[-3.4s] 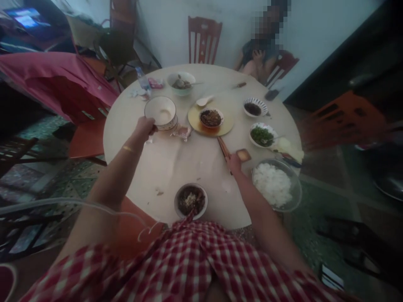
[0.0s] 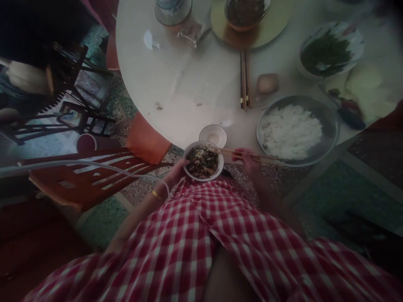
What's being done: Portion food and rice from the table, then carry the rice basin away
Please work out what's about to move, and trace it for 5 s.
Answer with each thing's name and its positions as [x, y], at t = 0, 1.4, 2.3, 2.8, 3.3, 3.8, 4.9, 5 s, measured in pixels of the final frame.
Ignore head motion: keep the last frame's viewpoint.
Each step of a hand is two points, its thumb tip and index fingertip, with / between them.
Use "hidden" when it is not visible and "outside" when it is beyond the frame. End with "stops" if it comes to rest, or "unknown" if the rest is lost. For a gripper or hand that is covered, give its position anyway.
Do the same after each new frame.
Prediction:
pair of wooden chopsticks: [246, 156] [235, 162] [245, 155] [232, 160] [228, 157] [242, 158] [240, 153] [242, 152]
right hand: [243, 152]/[235, 152] [225, 157]/[219, 155] [233, 152]/[228, 150] [218, 159]/[212, 157] [217, 155]/[211, 153] [229, 156]/[223, 155] [225, 152]/[219, 150] [228, 150]/[223, 149]

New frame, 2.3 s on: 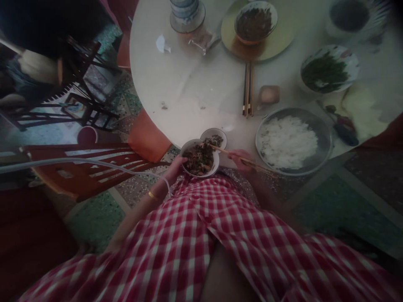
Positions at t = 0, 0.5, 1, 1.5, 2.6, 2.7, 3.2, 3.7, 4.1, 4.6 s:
pair of wooden chopsticks: [242, 160] [230, 164] [226, 160] [240, 162] [238, 158] [240, 157] [243, 149] [251, 151] [240, 162] [249, 156]
right hand: [231, 156]/[227, 154] [217, 161]/[211, 159] [215, 157]/[210, 155] [227, 159]/[221, 158] [223, 155]/[218, 153] [227, 154]/[222, 152] [233, 141]/[229, 142] [240, 143]/[233, 145] [225, 159]/[220, 158] [231, 152]/[226, 152]

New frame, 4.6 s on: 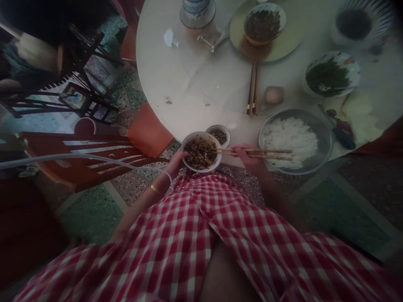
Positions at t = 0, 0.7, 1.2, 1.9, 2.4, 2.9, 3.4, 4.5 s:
pair of wooden chopsticks: [252, 153] [248, 153] [244, 152] [240, 155] [250, 152] [242, 156] [247, 152] [252, 147]
right hand: [234, 148]/[230, 148] [233, 148]/[228, 148] [230, 147]/[226, 148] [228, 148]/[224, 150] [236, 145]/[231, 146] [228, 150]/[224, 151] [233, 146]/[229, 149] [239, 141]/[234, 141]

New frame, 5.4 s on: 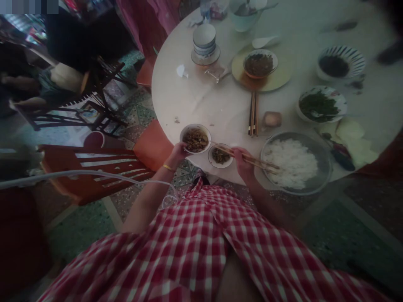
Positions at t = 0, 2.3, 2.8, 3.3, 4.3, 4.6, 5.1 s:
pair of wooden chopsticks: [246, 157] [195, 168] [200, 152] [215, 152] [246, 156] [250, 144] [200, 167]
metal spoon: [327, 116] [328, 110] [318, 151] [306, 151] [284, 149] [294, 150] [259, 164]
right hand: [234, 150]/[230, 150] [360, 100]/[344, 108] [347, 148]/[321, 152] [321, 153]/[305, 154] [280, 159]/[274, 156] [282, 170]/[275, 165] [254, 177]/[247, 176]

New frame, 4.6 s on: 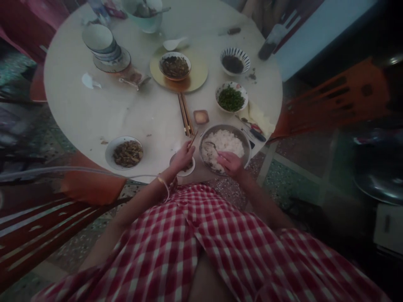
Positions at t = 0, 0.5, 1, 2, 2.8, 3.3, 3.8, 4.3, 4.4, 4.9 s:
pair of wooden chopsticks: [190, 146] [145, 187] [146, 181] hidden [198, 152] [198, 148] stops
metal spoon: [212, 147] [190, 168] [190, 170] [213, 156] [222, 154] [213, 142] [226, 156] [219, 168] [223, 168] [223, 155]
left hand: [194, 148]/[193, 142] [178, 171]/[185, 161] [176, 175]/[187, 165] unknown
right hand: [218, 162]/[212, 159] [198, 177]/[194, 177] [196, 183]/[193, 183] [218, 165]/[214, 163] [229, 161]/[225, 161] [217, 144]/[213, 146] [234, 160]/[229, 162] [227, 172]/[224, 173] [232, 173]/[228, 176] [232, 160]/[228, 162]

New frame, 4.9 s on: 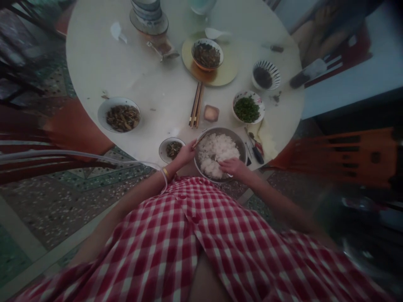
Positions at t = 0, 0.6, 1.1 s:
metal spoon: [217, 160] [221, 149] [229, 156]
right hand: [223, 169]/[218, 169] [225, 156]/[222, 158] [233, 167]/[227, 166]

